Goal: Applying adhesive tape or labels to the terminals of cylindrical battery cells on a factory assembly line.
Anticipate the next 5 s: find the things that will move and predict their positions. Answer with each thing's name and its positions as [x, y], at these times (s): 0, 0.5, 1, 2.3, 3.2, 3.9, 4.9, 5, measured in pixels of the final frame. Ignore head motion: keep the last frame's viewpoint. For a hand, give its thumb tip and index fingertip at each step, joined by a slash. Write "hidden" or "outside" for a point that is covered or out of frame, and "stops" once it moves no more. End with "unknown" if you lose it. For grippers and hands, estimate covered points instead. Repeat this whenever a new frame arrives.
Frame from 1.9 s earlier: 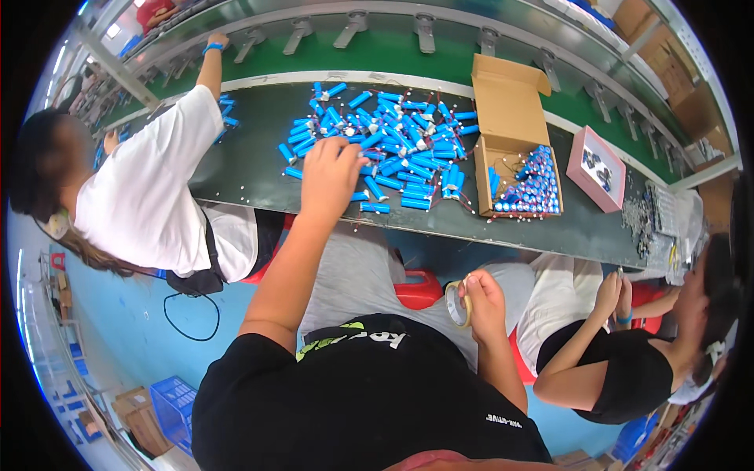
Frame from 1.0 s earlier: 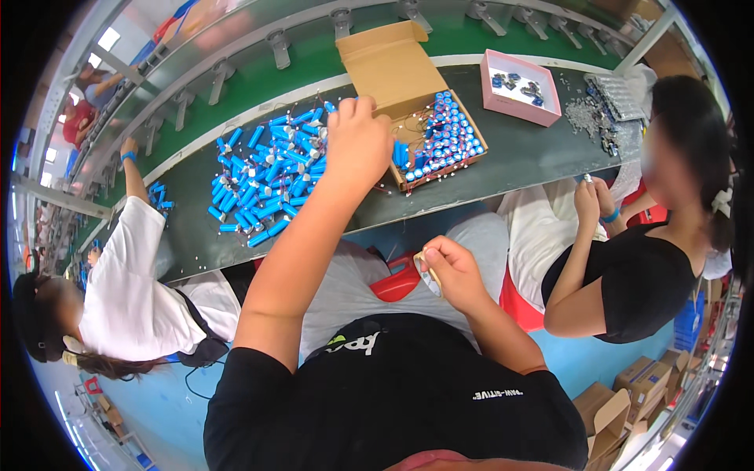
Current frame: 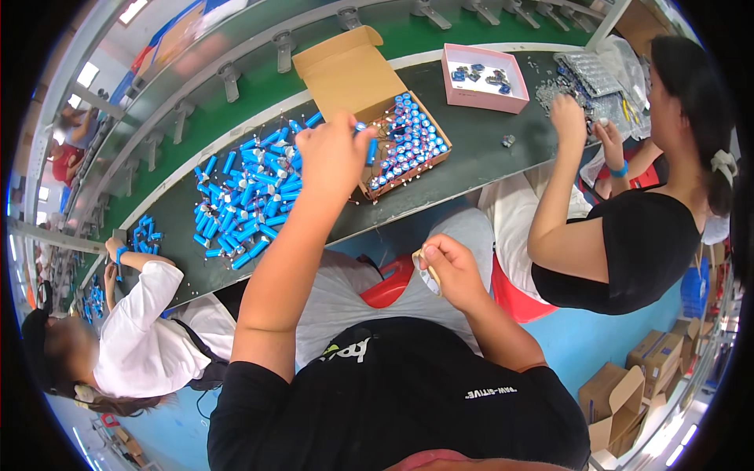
roll of masking tape: [426, 272] [422, 269] [410, 273] [407, 294] [403, 290] [405, 284] [410, 266] [406, 248]
blue battery cell with wires: [359, 127] [358, 188] [386, 262] [380, 273] [312, 224] [218, 225] hidden hidden
left hand: [368, 137]/[352, 131] [356, 186]/[359, 183] [393, 271]/[389, 257] [394, 283]/[388, 266] [329, 232]/[317, 222] [225, 217]/[215, 210] [392, 273]/[397, 267] [389, 252]/[391, 243]
right hand: [427, 247]/[422, 258] [424, 246]/[419, 256] [410, 261]/[404, 269] [395, 278]/[395, 280] [390, 270]/[389, 275] [399, 260]/[397, 266] [399, 272]/[400, 262] [408, 262]/[406, 261]

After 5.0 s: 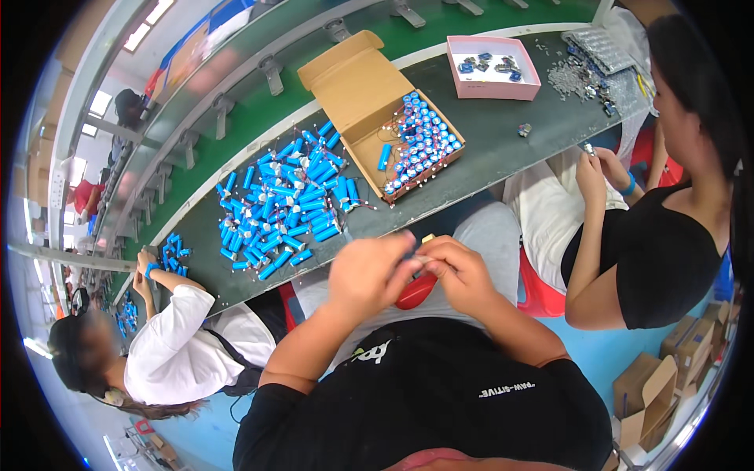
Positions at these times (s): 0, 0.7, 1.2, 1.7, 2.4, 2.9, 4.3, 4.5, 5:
roll of masking tape: [425, 250] [456, 260] [446, 262] [417, 288] [369, 288] [363, 291] [416, 332] [431, 334] [428, 293]
blue battery cell with wires: [384, 157] [369, 188] [357, 214] [354, 255] [345, 292] [359, 280] hidden hidden [302, 241]
left hand: [407, 256]/[408, 246] [377, 143]/[367, 136] [357, 204]/[365, 201] [361, 260]/[365, 254] [361, 301]/[342, 281] [358, 281]/[353, 273] [414, 311]/[406, 302] [429, 331]/[420, 317] [316, 243]/[298, 235]
right hand: [428, 264]/[426, 263] [456, 251]/[450, 257] [446, 244]/[439, 252] [423, 269]/[416, 276] [375, 292]/[375, 293] [366, 288]/[370, 290] [408, 299]/[402, 305] [403, 295]/[398, 302] [427, 258]/[427, 269]

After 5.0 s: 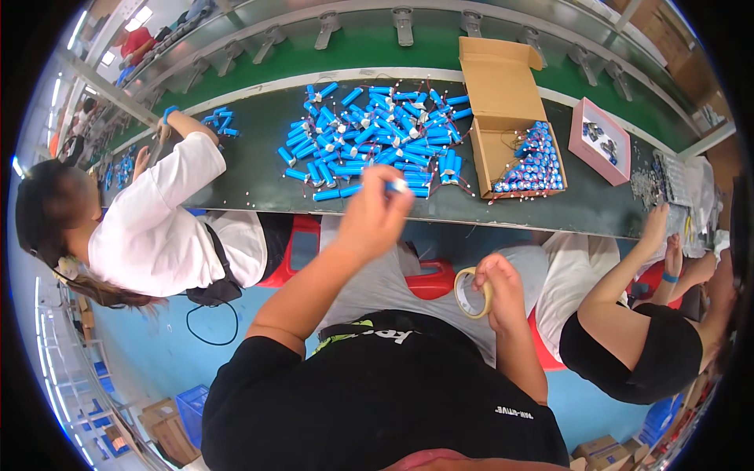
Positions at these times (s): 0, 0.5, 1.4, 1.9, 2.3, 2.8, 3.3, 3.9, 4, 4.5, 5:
roll of masking tape: [472, 293] [464, 287] [475, 289] [482, 283] [487, 282] [499, 267] [479, 253] [494, 250] [498, 249] [499, 271] [496, 268]
blue battery cell with wires: [395, 186] [336, 142] hidden hidden hidden hidden hidden hidden hidden hidden hidden
blue battery cell with wires: hidden hidden hidden [492, 158] [501, 162] [492, 173] [488, 203] [496, 225] [477, 199] [471, 211] [468, 231]
blue battery cell with wires: hidden hidden hidden hidden [495, 150] [492, 144] [505, 178] [498, 172] stops
left hand: [408, 195]/[393, 178] [345, 152]/[342, 137] [491, 195]/[489, 178] [496, 169]/[491, 155] [496, 151]/[492, 142] [489, 157]/[488, 131] [494, 186]/[503, 169] [494, 232]/[497, 219] [488, 218]/[487, 202] [479, 225]/[481, 212] [474, 239]/[465, 222]
right hand: [488, 262]/[483, 272] [474, 259]/[469, 269] [483, 263]/[475, 270] [491, 258]/[485, 266] [497, 257]/[491, 263] [507, 246]/[501, 250] [486, 214]/[474, 206] [495, 245]/[490, 228] [498, 251]/[494, 237] [501, 264]/[494, 265] [505, 268]/[501, 260]

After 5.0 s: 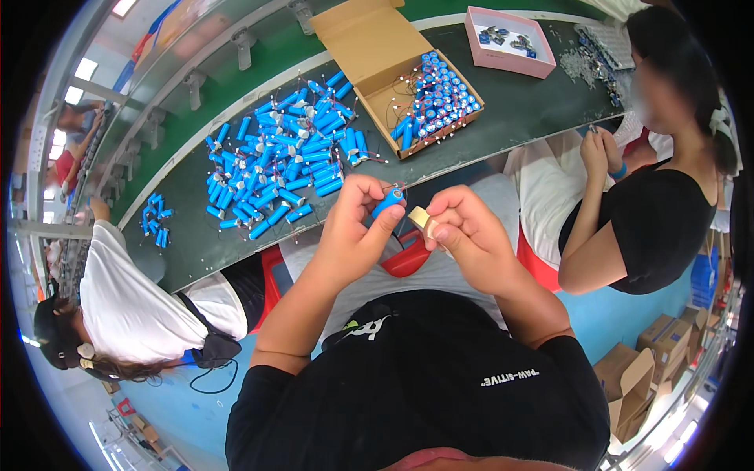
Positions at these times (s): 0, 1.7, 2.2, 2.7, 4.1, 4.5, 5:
roll of masking tape: [429, 230] [436, 298] [431, 253] [437, 253] [420, 251] [424, 242] [448, 234]
blue battery cell with wires: [388, 204] [428, 271] [356, 226] [247, 175] hidden hidden hidden
left hand: [397, 209]/[381, 196] [438, 284]/[428, 270] [379, 233]/[353, 201] [254, 172]/[240, 163] [408, 244]/[415, 238] [421, 236]/[426, 226] [405, 142]/[398, 131]
right hand: [438, 226]/[431, 219] [404, 257]/[396, 258] [418, 227]/[416, 234] [426, 226]/[422, 234] [410, 248]/[400, 229] [427, 231]/[417, 228] [442, 210]/[436, 212]

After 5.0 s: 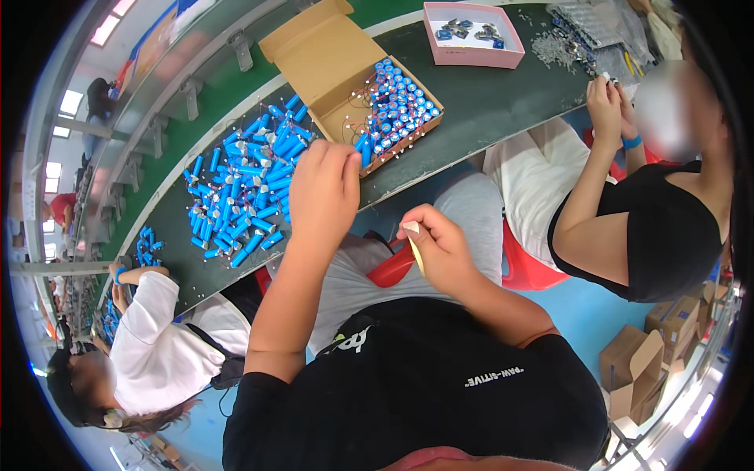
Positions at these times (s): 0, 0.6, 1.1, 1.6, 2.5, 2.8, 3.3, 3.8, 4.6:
roll of masking tape: [416, 250] [418, 234] [414, 240] [411, 232] hidden hidden [413, 310] [414, 314] [397, 269]
blue battery cell with wires: hidden [358, 130] [348, 130] [324, 145] [387, 263] [379, 265] [382, 290] [315, 242] [244, 186]
left hand: [361, 162]/[352, 152] [353, 146]/[347, 130] [339, 145]/[331, 156] [327, 157]/[321, 144] [382, 270]/[385, 254] [387, 275]/[379, 257] [392, 295]/[381, 276] [414, 290]/[395, 288] [258, 188]/[240, 182]
right hand: [408, 226]/[402, 229] [418, 228]/[412, 229] [414, 231]/[407, 233] [411, 222]/[404, 231] [397, 264]/[403, 275] [393, 270]/[399, 277] [392, 289]/[393, 300] [406, 287]/[389, 284] [396, 244]/[397, 258]

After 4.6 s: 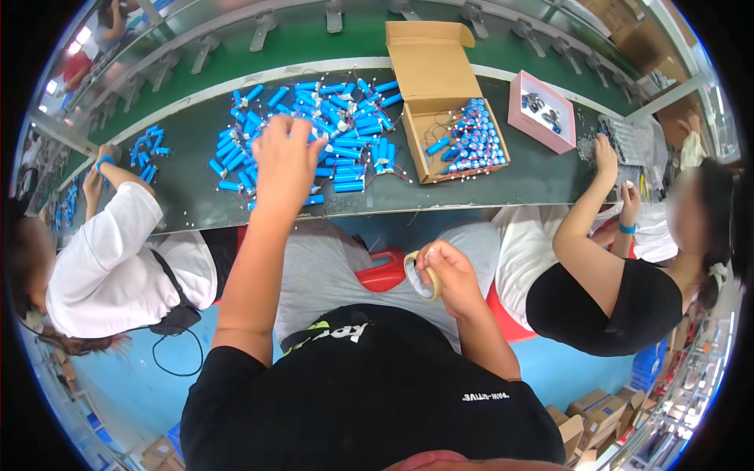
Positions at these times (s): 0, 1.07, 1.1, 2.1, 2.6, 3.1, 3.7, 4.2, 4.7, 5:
roll of masking tape: [422, 274] [442, 272] [442, 272] [457, 241] hidden hidden hidden [425, 280] [425, 279] [424, 265]
blue battery cell with wires: hidden hidden hidden [430, 212] [437, 245] [434, 250] [440, 316] [271, 130] hidden hidden
left hand: [320, 145]/[307, 130] [433, 130]/[430, 129] [435, 129]/[431, 127] [434, 226]/[435, 211] [434, 265]/[440, 238] [435, 252]/[435, 243] [441, 321]/[437, 308] [278, 127]/[268, 121] [277, 119]/[273, 111] [359, 173]/[349, 165]
right hand: [430, 252]/[424, 265] [451, 251]/[441, 264] [451, 250]/[441, 263] [461, 242]/[453, 249] [442, 252]/[449, 243] [442, 258]/[445, 247] [421, 286]/[427, 275] [421, 258]/[423, 253] [425, 261]/[428, 257] [432, 249]/[428, 236]

